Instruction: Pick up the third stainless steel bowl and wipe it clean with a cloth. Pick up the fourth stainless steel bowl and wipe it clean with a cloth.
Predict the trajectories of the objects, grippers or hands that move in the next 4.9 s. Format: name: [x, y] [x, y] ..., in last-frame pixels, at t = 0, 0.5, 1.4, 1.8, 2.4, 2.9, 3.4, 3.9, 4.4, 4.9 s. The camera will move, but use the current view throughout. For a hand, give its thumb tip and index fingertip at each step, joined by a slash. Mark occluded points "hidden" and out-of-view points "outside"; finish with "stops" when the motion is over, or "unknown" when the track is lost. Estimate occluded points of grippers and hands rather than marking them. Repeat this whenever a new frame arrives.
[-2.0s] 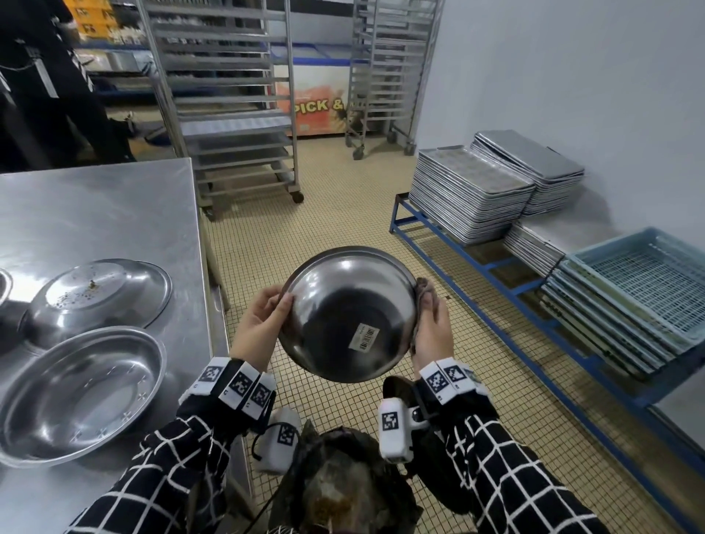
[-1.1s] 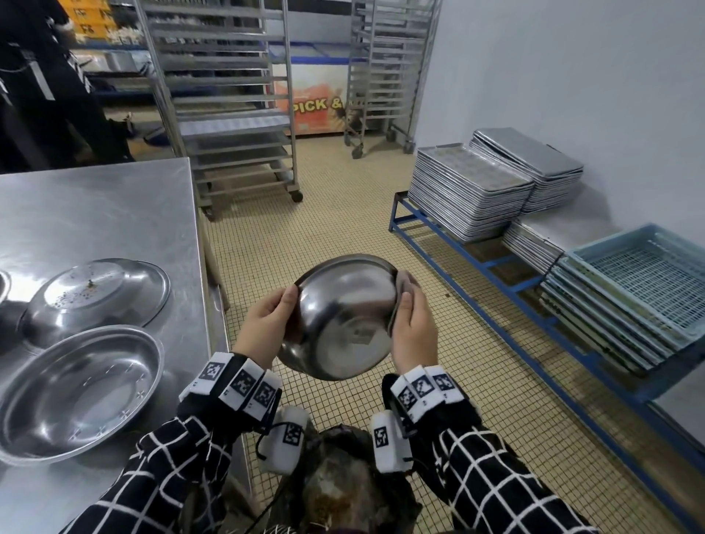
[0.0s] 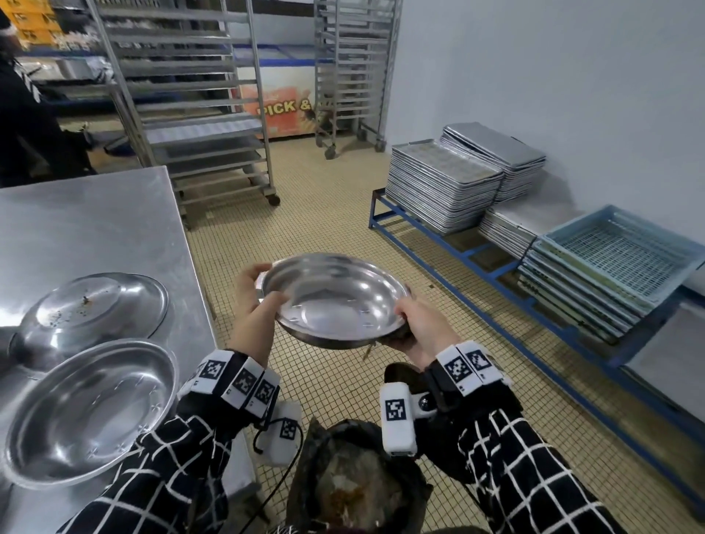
steel bowl with barcode sticker: [334, 299] [286, 330] outside outside outside outside stops
small gray-brown cloth: [399, 336] [260, 385] outside outside outside outside outside outside outside outside
left hand: [289, 297]/[276, 267] [214, 351]/[213, 314] outside outside outside outside outside outside outside outside
right hand: [389, 310]/[382, 301] [346, 353]/[348, 322] outside outside outside outside outside outside outside outside

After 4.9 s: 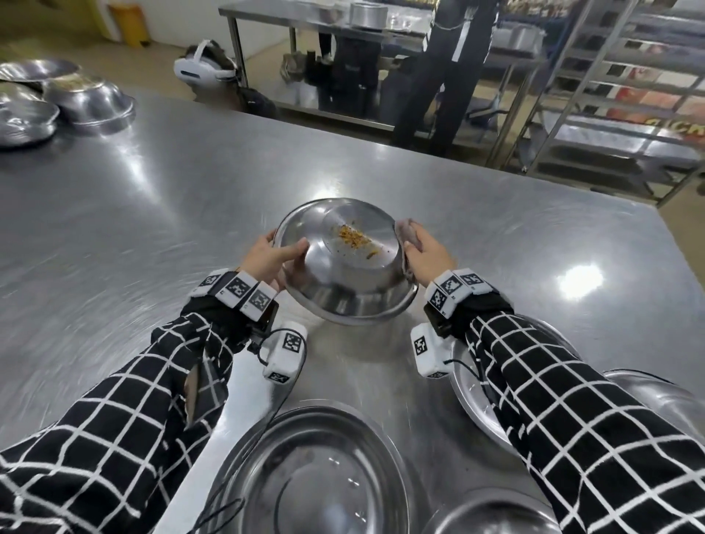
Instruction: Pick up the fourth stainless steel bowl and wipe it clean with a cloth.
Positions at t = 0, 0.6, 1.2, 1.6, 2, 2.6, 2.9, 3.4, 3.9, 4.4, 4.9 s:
steel bowl with round gold sticker: [346, 260] [516, 347] hidden hidden outside outside outside outside outside hidden hidden
small gray-brown cloth: [407, 239] [651, 333] hidden hidden hidden outside outside outside outside hidden hidden
left hand: [315, 241]/[300, 235] [475, 305]/[444, 296] unknown
right hand: [408, 242]/[407, 224] [667, 329]/[648, 303] unknown

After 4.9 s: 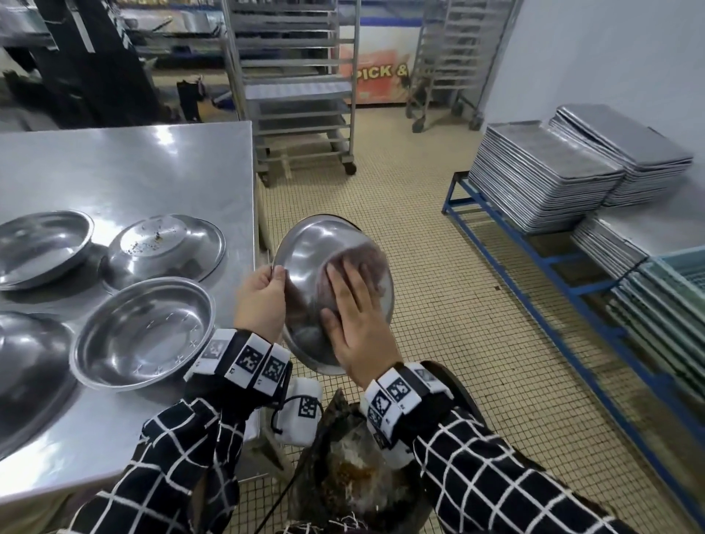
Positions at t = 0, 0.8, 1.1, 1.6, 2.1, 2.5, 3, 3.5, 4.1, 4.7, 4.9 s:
steel bowl with round gold sticker: [329, 293] [334, 309] [327, 336] [326, 345] [335, 324] [349, 330] [345, 351] [344, 328] [362, 323] [367, 347] [363, 345]
small gray-brown cloth: [356, 272] [385, 249] [372, 285] [368, 290] [382, 262] [417, 285] [370, 281] [400, 295] [420, 281] [408, 277] [385, 270]
left hand: [284, 268]/[296, 282] [289, 271]/[303, 281] [302, 283]/[316, 298] [303, 297]/[316, 300] [296, 280]/[308, 297] [291, 298]/[301, 297] [315, 296]/[319, 314] [303, 282]/[313, 299] [321, 281]/[332, 300] [312, 290]/[326, 296] [321, 289]/[329, 305]
right hand: [327, 303]/[334, 260] [379, 272]/[377, 253] [368, 303]/[369, 288] [372, 288]/[367, 283] [385, 267]/[386, 258] [415, 284]/[411, 284] [366, 292]/[367, 274] [407, 289]/[404, 281] [430, 279]/[430, 272] [407, 279]/[409, 281] [386, 272]/[386, 261]

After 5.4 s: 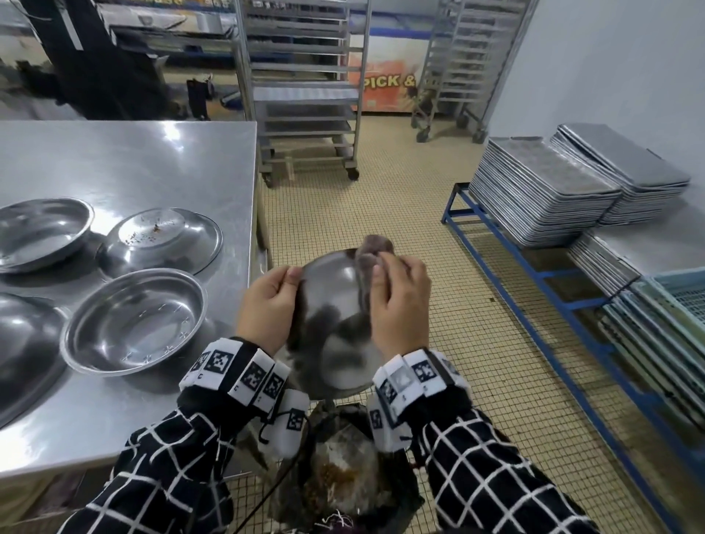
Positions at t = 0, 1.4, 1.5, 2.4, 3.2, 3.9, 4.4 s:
steel bowl with round gold sticker: [334, 324] [355, 325] [354, 331] [345, 300] [350, 310] [350, 339] [349, 313]
small gray-brown cloth: [372, 255] [413, 269] [391, 266] [413, 292] [427, 311] [391, 278] [402, 281]
left hand: [293, 266]/[301, 288] [316, 282]/[322, 282] [327, 288]/[332, 295] [298, 261]/[309, 283] [292, 275]/[304, 282] [320, 290]/[319, 308] [311, 270]/[311, 296]
right hand: [383, 271]/[386, 265] [403, 270]/[400, 264] [389, 271]/[387, 261] [409, 284]/[411, 276] [423, 295]/[415, 306] [390, 281]/[396, 266] [409, 287]/[400, 288]

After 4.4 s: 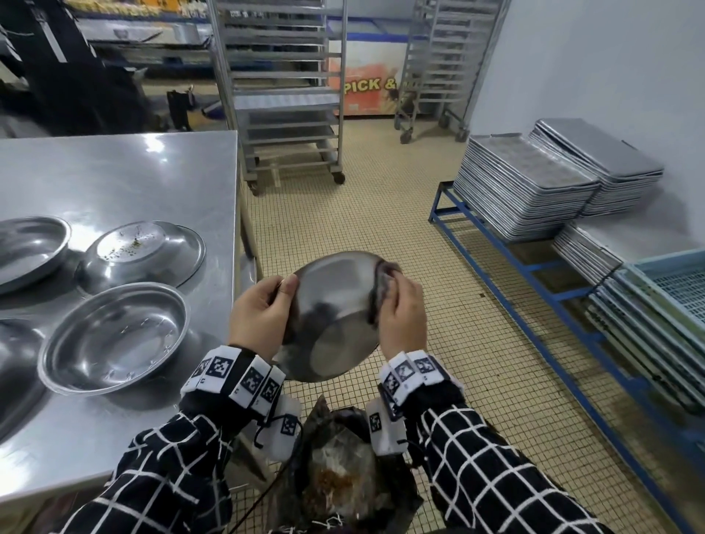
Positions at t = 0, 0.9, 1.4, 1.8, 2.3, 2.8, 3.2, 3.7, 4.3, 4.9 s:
steel bowl with round gold sticker: [332, 316] [333, 312] [343, 338] [331, 318] [322, 305] [327, 289] [341, 317] [342, 264] [322, 302] [325, 283]
small gray-brown cloth: [383, 282] [416, 299] [378, 275] [342, 260] [388, 284] [398, 290] [391, 284] [381, 277] [369, 268] [339, 333]
left hand: [290, 276]/[291, 302] [267, 275]/[283, 289] [313, 293]/[318, 289] [296, 272]/[302, 289] [263, 265]/[277, 279] [261, 261]/[277, 265] [281, 269]/[281, 285] [319, 301]/[316, 292] [278, 289]/[282, 284] [279, 274]/[285, 270]
right hand: [390, 287]/[382, 289] [418, 295]/[410, 295] [376, 276]/[384, 278] [337, 283]/[345, 260] [397, 283]/[401, 268] [403, 287]/[396, 281] [398, 304]/[388, 323] [404, 287]/[399, 288] [368, 284]/[372, 256] [337, 350]/[324, 341]

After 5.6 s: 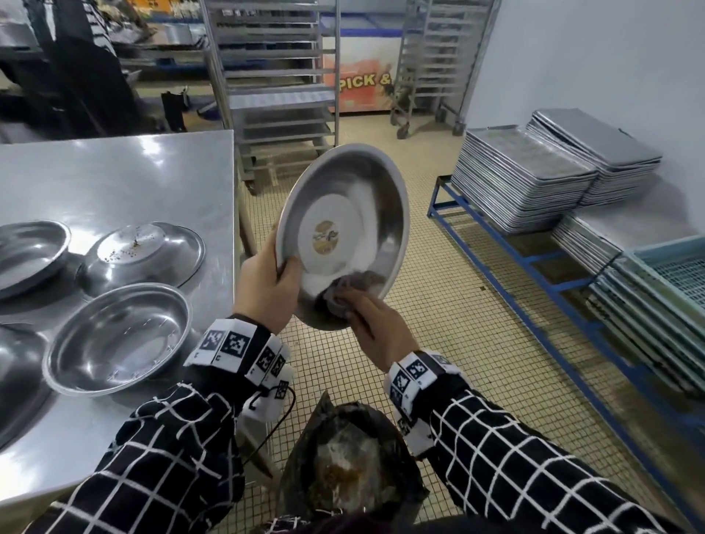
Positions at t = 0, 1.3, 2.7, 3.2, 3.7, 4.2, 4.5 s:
steel bowl with round gold sticker: [342, 236] [326, 213] [306, 218] [304, 260] [310, 255] [310, 229] [315, 253]
small gray-brown cloth: [350, 291] [308, 284] [393, 263] [309, 295] [355, 269] [323, 291] [395, 249]
left hand: [289, 258]/[294, 231] [277, 235]/[282, 227] [300, 286]/[285, 264] [265, 277]/[264, 261] [262, 262]/[265, 247] [266, 261]/[263, 236] [270, 276]/[271, 257]
right hand: [347, 315]/[337, 296] [308, 305]/[305, 277] [374, 256]/[380, 260] [301, 316]/[306, 282] [347, 296]/[346, 283] [320, 315]/[319, 298] [384, 277]/[393, 249]

